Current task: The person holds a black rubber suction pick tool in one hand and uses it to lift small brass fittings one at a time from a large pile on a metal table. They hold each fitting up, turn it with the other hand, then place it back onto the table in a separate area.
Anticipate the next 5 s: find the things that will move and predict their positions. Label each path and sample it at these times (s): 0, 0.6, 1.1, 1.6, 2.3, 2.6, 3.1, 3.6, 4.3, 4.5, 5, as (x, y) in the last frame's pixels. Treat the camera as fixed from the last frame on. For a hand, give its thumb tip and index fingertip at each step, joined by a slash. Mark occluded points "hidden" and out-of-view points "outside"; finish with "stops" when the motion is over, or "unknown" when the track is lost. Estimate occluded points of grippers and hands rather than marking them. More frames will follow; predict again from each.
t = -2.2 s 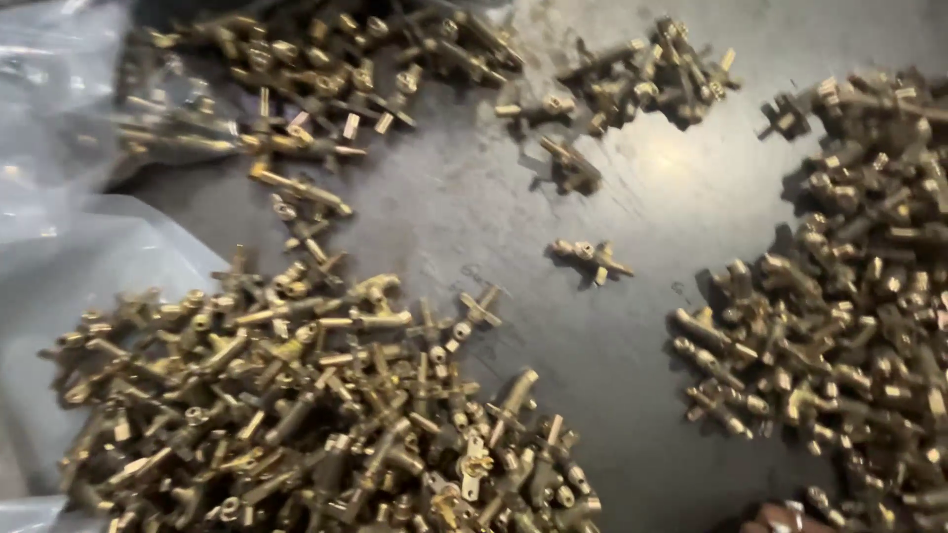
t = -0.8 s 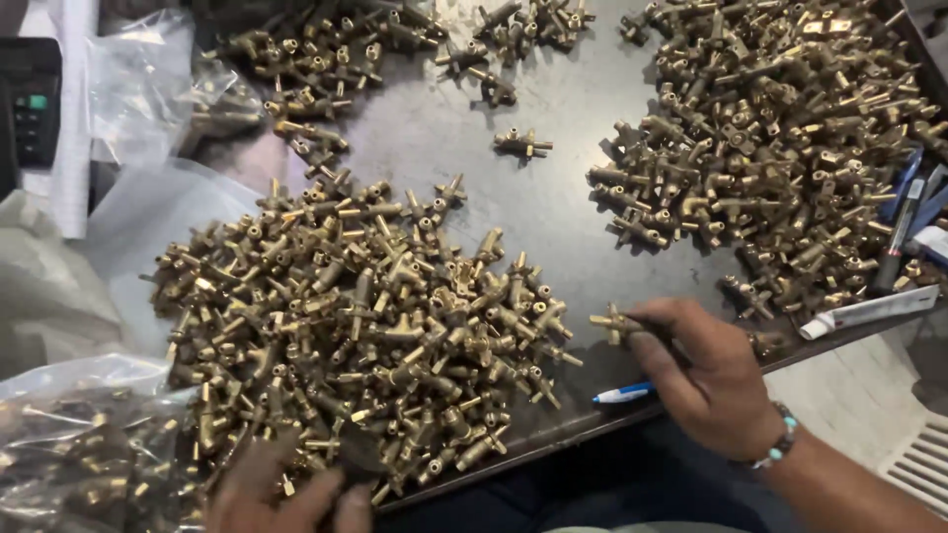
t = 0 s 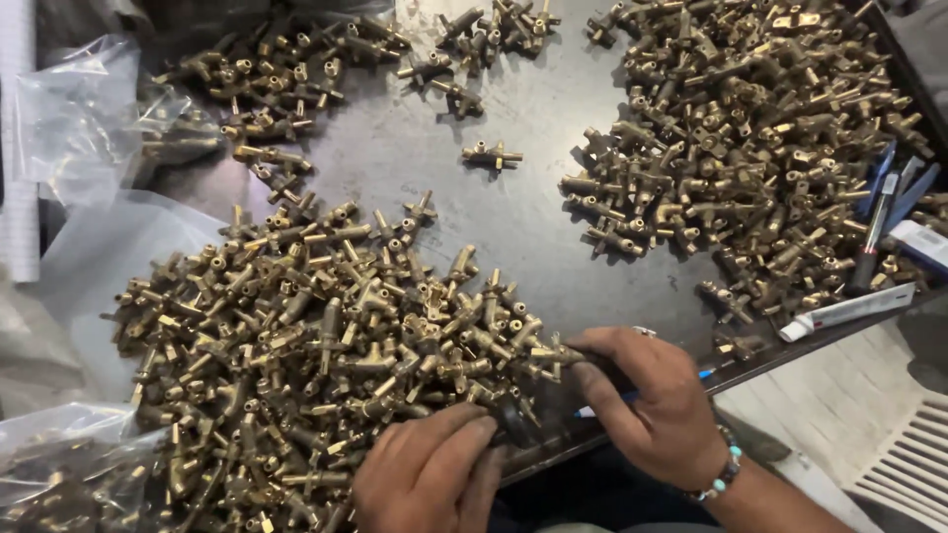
black round knob tool: (512, 420) (545, 438) (654, 367) (627, 321) (560, 243) (551, 240) (547, 241) (553, 243) stops
brass valve fitting: (560, 355) (564, 348) hidden hidden (629, 247) (598, 243) (580, 259) (591, 243) (591, 243) (585, 254) (583, 250)
left hand: (498, 446)/(483, 424) (525, 460)/(513, 437) (632, 383)/(609, 378) (609, 335)/(597, 315) (547, 264)/(536, 245) (536, 259)/(528, 233) (531, 254)/(526, 228) (534, 262)/(526, 237) stops
right hand: (581, 371)/(576, 347) (585, 365)/(590, 343) (611, 380)/(615, 363) (601, 341)/(607, 321) (668, 261)/(655, 243) (627, 258)/(612, 235) (610, 267)/(590, 240) (618, 257)/(604, 227) (618, 263)/(603, 236) (610, 273)/(597, 240) (607, 269)/(595, 234)

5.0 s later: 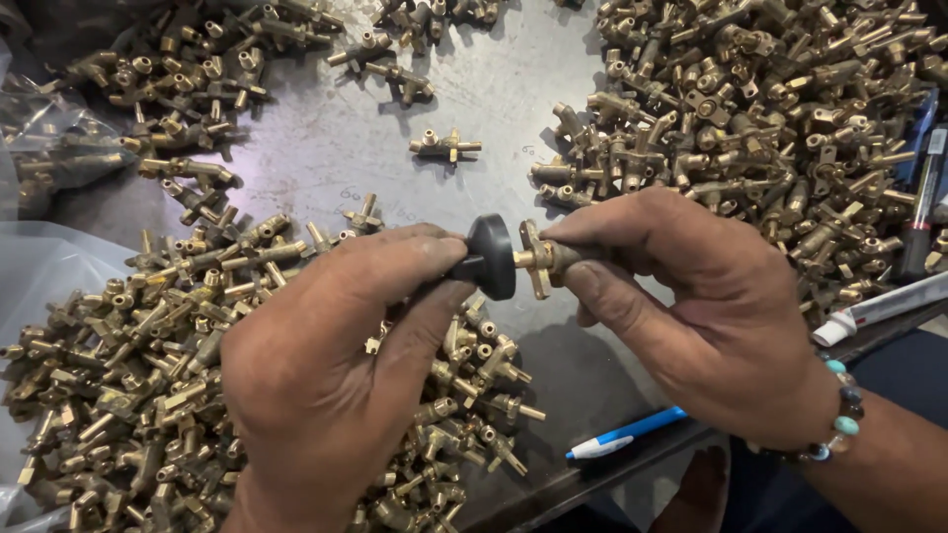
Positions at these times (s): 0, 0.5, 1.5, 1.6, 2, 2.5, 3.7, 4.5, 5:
black round knob tool: (489, 258) (488, 266) (368, 222) (342, 195) (472, 260) (572, 451) (628, 247) (585, 218) (595, 213)
brass valve fitting: (544, 258) (545, 263) (512, 265) (444, 322) hidden hidden hidden hidden hidden
brass valve fitting: (566, 194) (566, 194) (566, 194) (566, 194) (556, 189) (559, 209) (654, 226) (606, 213) (615, 199)
left hand: (464, 278)/(449, 245) (460, 291)/(445, 249) (350, 250)/(322, 215) (330, 231)/(290, 210) (441, 295)/(442, 248) (547, 480)/(563, 461) (599, 260)/(600, 236) (555, 238)/(554, 201) (558, 233)/(563, 193)
right hand: (581, 282)/(560, 233) (579, 283)/(566, 238) (552, 272)/(535, 279) (498, 356)/(463, 273) (549, 223)/(561, 205) (554, 237)/(572, 214) (689, 243)/(653, 222) (623, 226)/(594, 204) (631, 197)/(606, 237)

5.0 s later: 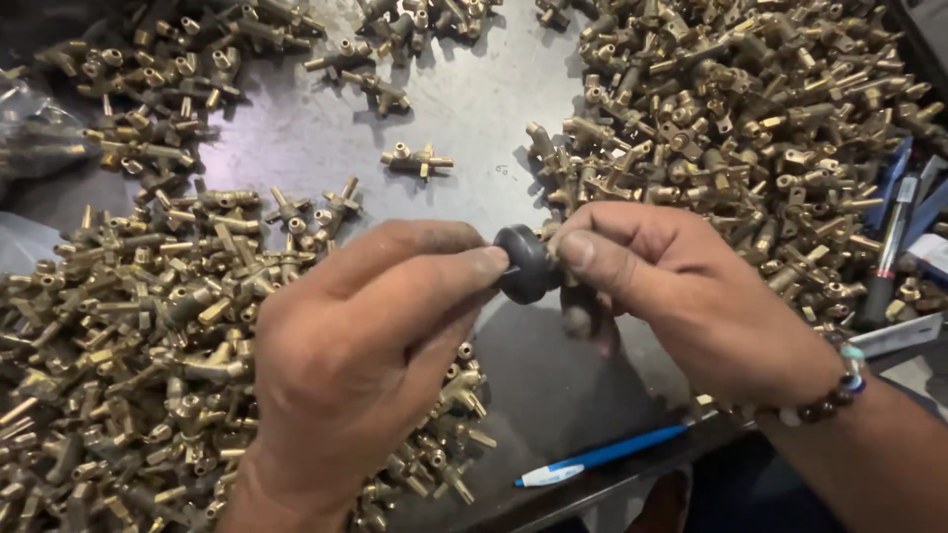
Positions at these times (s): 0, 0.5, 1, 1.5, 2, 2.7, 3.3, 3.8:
black round knob tool: (521, 264) (426, 205) (528, 257) (539, 262) (547, 267) (423, 207) (505, 245) (530, 251)
brass valve fitting: hidden (600, 299) (584, 299) (604, 239) (579, 260) (540, 256) hidden hidden
brass valve fitting: hidden (548, 246) (548, 246) hidden hidden hidden (557, 229) (584, 229)
left hand: (486, 281)/(486, 241) (384, 209)/(362, 194) (510, 281)/(497, 246) (517, 286)/(510, 248) (516, 286)/(514, 250) (444, 249)/(428, 217) (483, 263)/(468, 243) (505, 273)/(496, 241)
right hand: (573, 249)/(550, 286) (605, 317)/(591, 276) (576, 321)/(583, 281) (627, 270)/(599, 239) (610, 258)/(575, 262) (588, 241)/(557, 269) (548, 252)/(551, 230) (618, 240)/(611, 210)

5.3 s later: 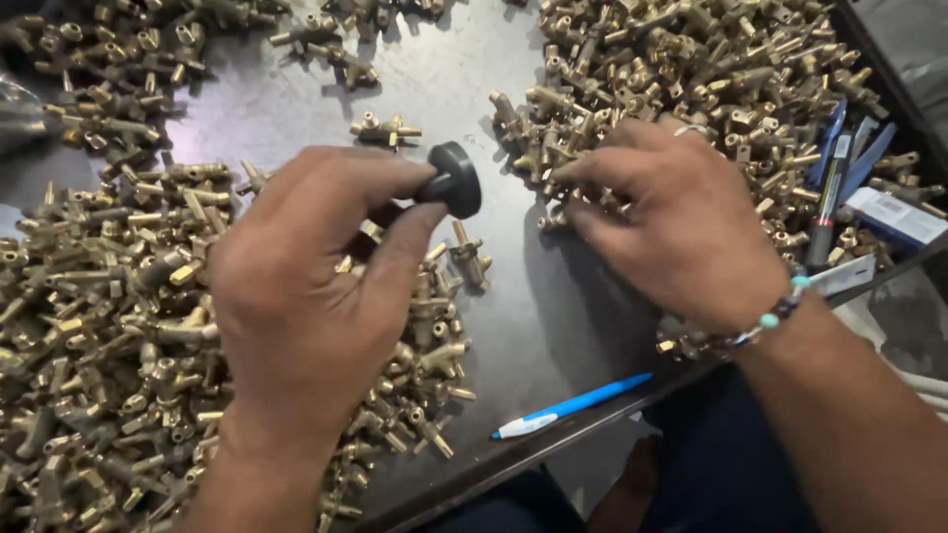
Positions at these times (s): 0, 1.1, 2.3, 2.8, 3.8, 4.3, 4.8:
black round knob tool: (453, 181) (511, 217) (480, 167) (495, 184) (518, 205) (506, 223) (527, 187)
brass valve fitting: (575, 207) (545, 210) hidden hidden hidden hidden hidden
brass valve fitting: hidden hidden (525, 188) (549, 181) (555, 204) (560, 221) (593, 160)
left hand: (433, 190)/(417, 166) (496, 236)/(492, 201) (468, 184)/(449, 160) (483, 200)/(466, 168) (499, 224)/(491, 186) (474, 233)/(476, 217) (510, 221)/(493, 197)
right hand: (579, 206)/(573, 179) (574, 228)/(566, 193) (532, 202)/(540, 179) (589, 169)/(565, 191) (590, 188)/(568, 210) (550, 256)/(547, 213) (682, 118)/(575, 135)

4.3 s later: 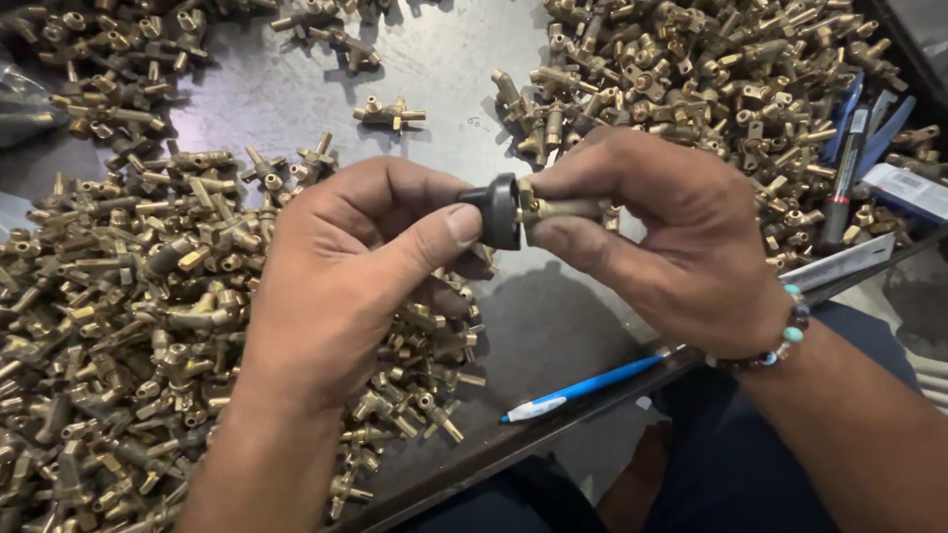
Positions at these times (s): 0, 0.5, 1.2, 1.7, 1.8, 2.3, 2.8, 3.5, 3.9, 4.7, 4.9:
black round knob tool: (499, 212) (519, 173) (507, 168) (455, 140) (473, 150) (506, 168) (515, 176) (530, 210) (423, 121) (515, 185) (531, 196)
brass valve fitting: (554, 209) (588, 146) (601, 127) hidden hidden hidden hidden hidden hidden hidden hidden
brass valve fitting: hidden hidden hidden hidden (590, 175) (610, 155) (584, 160) (564, 208) hidden hidden hidden
left hand: (467, 223)/(469, 206) (503, 210)/(484, 184) (483, 198)/(471, 179) (430, 164)/(407, 154) (447, 179)/(427, 162) (486, 195)/(472, 180) (490, 204)/(483, 175) (507, 221)/(505, 190) (408, 146)/(376, 119) (493, 208)/(483, 176) (507, 217)/(505, 184)
right hand: (544, 244)/(541, 201) (680, 99)/(570, 120) (684, 99)/(573, 109) (602, 160)/(576, 138) (608, 180)/(584, 154) (613, 111)/(617, 126) (610, 157)/(586, 141) (574, 204)/(554, 203) (618, 171)/(601, 84) (633, 186)/(615, 157) (624, 172)/(594, 172)

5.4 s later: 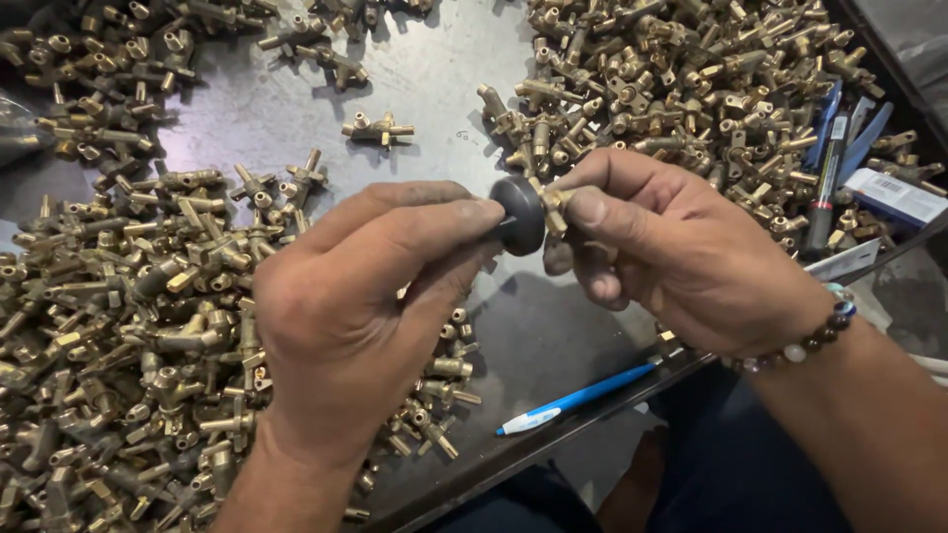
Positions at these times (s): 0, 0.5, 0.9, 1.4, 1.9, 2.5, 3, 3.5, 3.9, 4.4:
black round knob tool: (517, 215) (508, 226) (464, 180) (437, 164) (497, 198) (481, 210) (410, 142) (444, 174) (450, 175) (460, 188)
brass valve fitting: (557, 207) (551, 222) (519, 222) hidden hidden hidden hidden hidden hidden hidden
brass valve fitting: (495, 110) (495, 110) (495, 110) (484, 102) (550, 179) (512, 202) (574, 122) hidden hidden hidden
brass valve fitting: hidden hidden hidden hidden hidden hidden (507, 182) (500, 204) (516, 229) (510, 202)
left hand: (499, 238)/(499, 204) (485, 256)/(478, 223) (459, 225)/(448, 199) (421, 196)/(404, 173) (472, 220)/(468, 184) (449, 225)/(453, 207) (424, 180)/(399, 153) (424, 200)/(408, 171) (429, 195)/(417, 174) (443, 207)/(431, 185)
right hand: (590, 198)/(564, 210) (558, 237)/(547, 221) (560, 205)/(542, 223) (483, 121)/(498, 94) (578, 139)/(564, 173) (542, 197)/(528, 189) (611, 116)/(594, 149) (511, 211)/(530, 191) (514, 244)/(537, 204) (518, 212)/(501, 174)

